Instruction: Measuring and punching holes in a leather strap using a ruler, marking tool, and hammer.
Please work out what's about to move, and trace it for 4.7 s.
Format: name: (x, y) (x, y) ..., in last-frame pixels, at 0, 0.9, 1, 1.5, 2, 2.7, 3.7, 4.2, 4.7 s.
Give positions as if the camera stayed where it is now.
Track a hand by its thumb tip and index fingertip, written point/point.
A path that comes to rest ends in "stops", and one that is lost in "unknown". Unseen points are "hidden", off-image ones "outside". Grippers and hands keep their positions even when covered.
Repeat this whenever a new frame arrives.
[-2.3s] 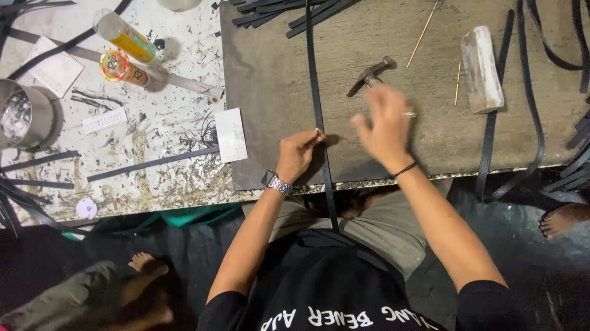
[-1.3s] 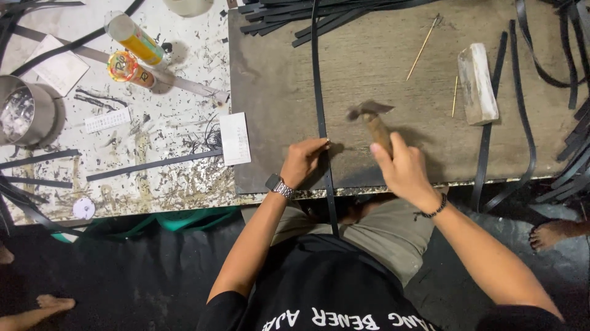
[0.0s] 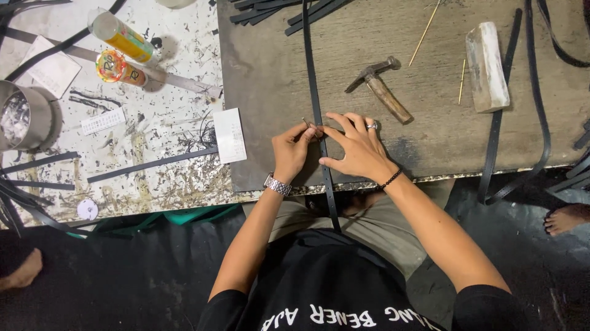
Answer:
hammer with wooden handle: (380, 88) (380, 88) (381, 87) (389, 119) (393, 98) (388, 88) stops
thin metal hole punch: (310, 126) (321, 135) (323, 134) (325, 135) (325, 137) (303, 123) (311, 124) (314, 126) (321, 129)
left hand: (316, 128)/(317, 124) (320, 138)/(324, 134) (318, 139)/(325, 134) (316, 141)/(325, 135) (316, 141)/(326, 134) (299, 120)/(305, 120) (316, 125)/(316, 124) (317, 128)/(318, 127) (316, 134)/(324, 129)
right hand: (320, 161)/(321, 131) (341, 131)/(350, 108) (372, 106)/(387, 88) (383, 145)/(387, 151) (385, 119)/(401, 122) (315, 164)/(317, 128) (316, 166)/(323, 131) (317, 165)/(323, 126) (387, 105)/(397, 105)

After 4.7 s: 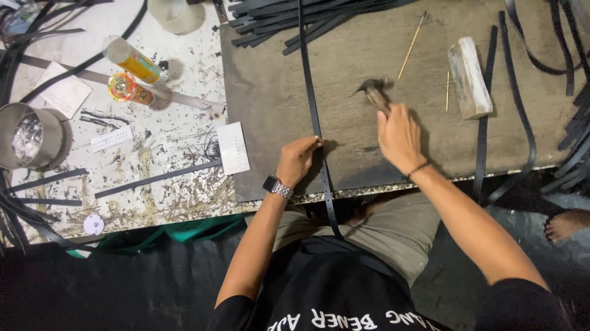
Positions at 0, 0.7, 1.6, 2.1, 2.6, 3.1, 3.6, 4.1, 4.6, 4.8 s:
hammer with wooden handle: (379, 99) (356, 140) (372, 101) stops
thin metal hole punch: (318, 140) (322, 141) (302, 129) (253, 135) (250, 132) (256, 131) (300, 125) stops
left hand: (314, 145)/(321, 139) (314, 146)/(322, 139) (295, 123)/(300, 124) (257, 143)/(253, 142) (246, 141)/(245, 141) (254, 145)/(252, 143) (301, 126)/(301, 121) (304, 127)/(303, 126) stops
right hand: (379, 116)/(388, 116) (361, 155)/(372, 153) (315, 168)/(318, 137) (338, 170)/(338, 168) (327, 183)/(334, 184) (317, 155)/(315, 130) (317, 157)/(316, 135) stops

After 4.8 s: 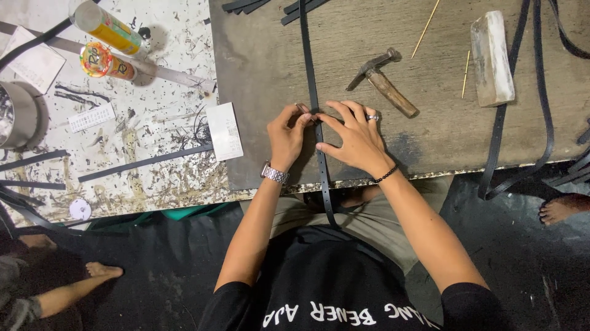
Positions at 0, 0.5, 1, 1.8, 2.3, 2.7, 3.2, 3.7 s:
hammer with wooden handle: (383, 84) (383, 84) (383, 84) (384, 88) (347, 128) (408, 130) (381, 77) (382, 76)
thin metal hole punch: (304, 111) (304, 110) (309, 111) (319, 115) (317, 115) (321, 116) (322, 117) (273, 95)
left hand: (309, 112)/(307, 110) (309, 110)/(309, 111) (310, 114)/(313, 113) (313, 119)/(322, 115) (313, 121)/(322, 116) (312, 122)/(321, 116) (315, 122)/(322, 115) (263, 88)/(273, 93)
right hand: (318, 145)/(321, 119) (318, 144)/(319, 118) (317, 145)/(322, 119) (386, 106)/(400, 98) (349, 142)/(364, 142) (383, 150)/(387, 153) (368, 105)/(385, 83) (315, 149)/(314, 116)

